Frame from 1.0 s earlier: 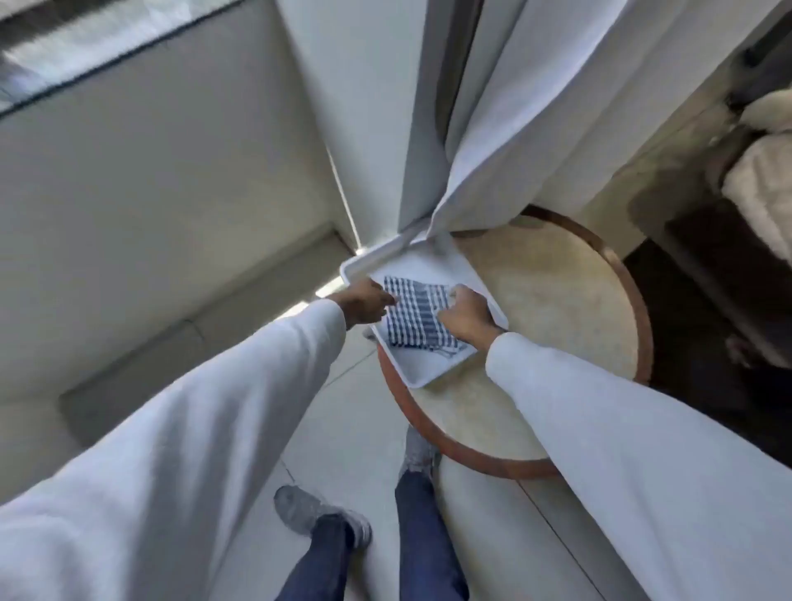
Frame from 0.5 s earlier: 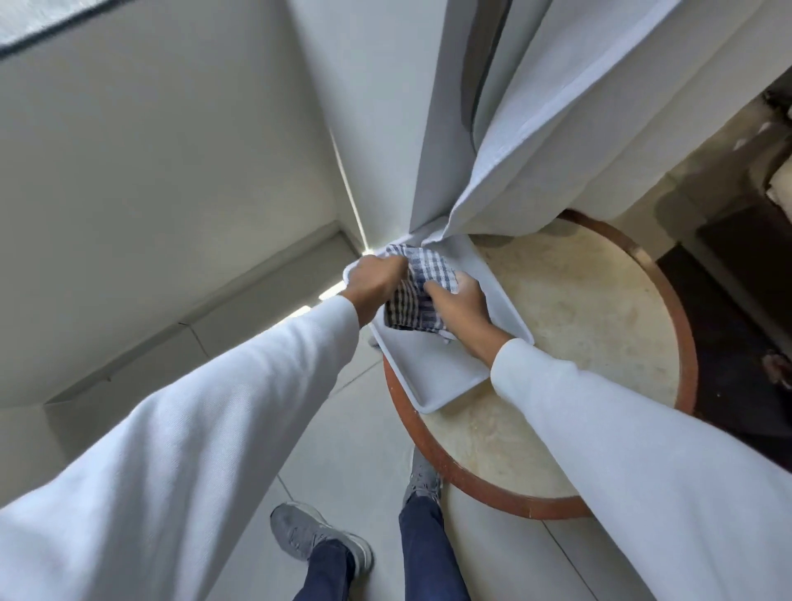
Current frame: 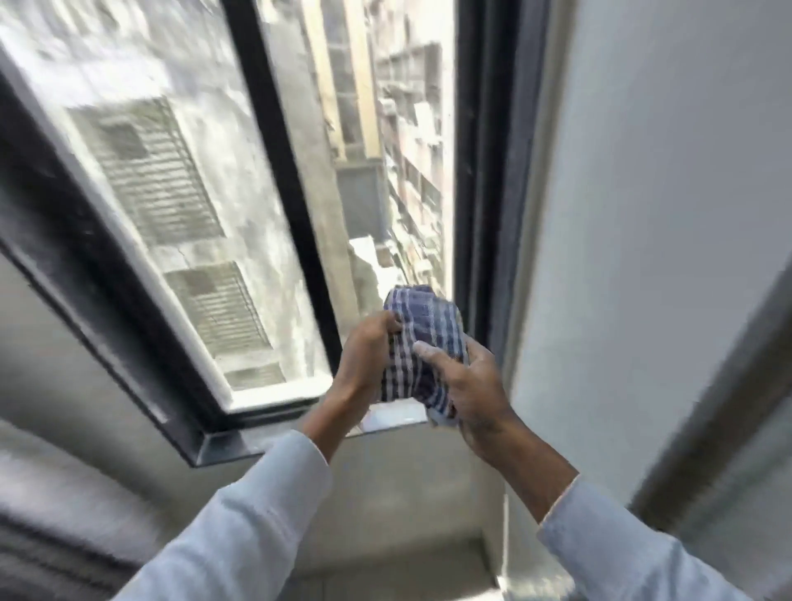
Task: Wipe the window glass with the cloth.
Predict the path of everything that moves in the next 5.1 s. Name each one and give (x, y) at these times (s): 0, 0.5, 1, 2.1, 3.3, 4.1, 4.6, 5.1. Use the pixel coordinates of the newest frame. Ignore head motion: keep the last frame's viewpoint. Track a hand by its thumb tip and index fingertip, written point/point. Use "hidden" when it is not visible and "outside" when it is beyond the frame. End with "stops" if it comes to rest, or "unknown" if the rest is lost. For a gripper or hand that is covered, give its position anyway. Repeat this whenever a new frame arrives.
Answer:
blue and white checkered cloth: (422, 347) (201, 119) (175, 50) (189, 127) (347, 65) (381, 105) (314, 71) (400, 58)
left hand: (397, 322)/(425, 336) (22, 139)/outside (27, 130)/outside (28, 134)/outside (262, 146)/(232, 69) (281, 156)/(263, 75) stops
right hand: (416, 348)/(418, 335) (216, 154)/(204, 102) (177, 94)/(168, 31) (175, 155)/(168, 97) (352, 97)/(341, 38) (362, 132)/(369, 72) (306, 117)/(276, 59) (385, 94)/(398, 40)

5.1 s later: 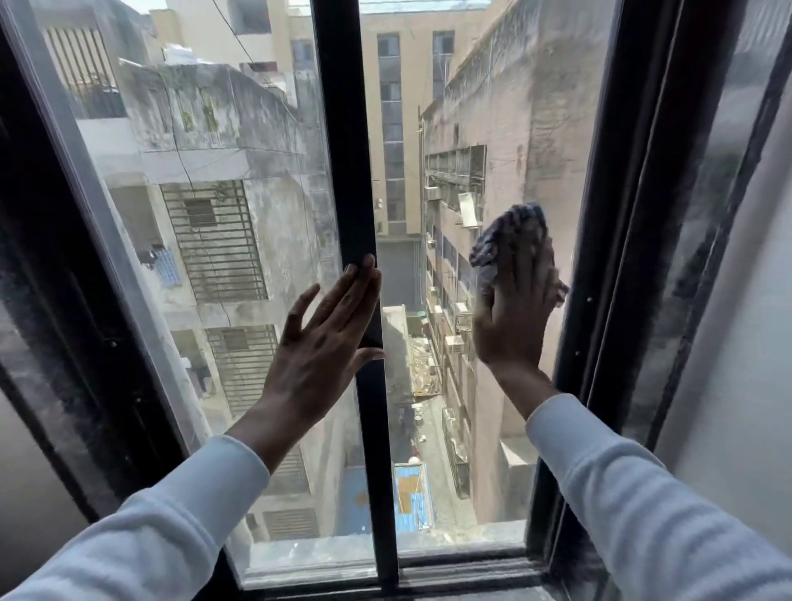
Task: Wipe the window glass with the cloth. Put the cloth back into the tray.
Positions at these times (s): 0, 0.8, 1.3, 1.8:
blue and white checkered cloth: (515, 248) (434, 367) outside outside
left hand: (373, 340)/(364, 270) (394, 320)/(380, 285) (547, 556)/(521, 556) outside
right hand: (492, 279)/(515, 230) (465, 329)/(432, 320) outside outside

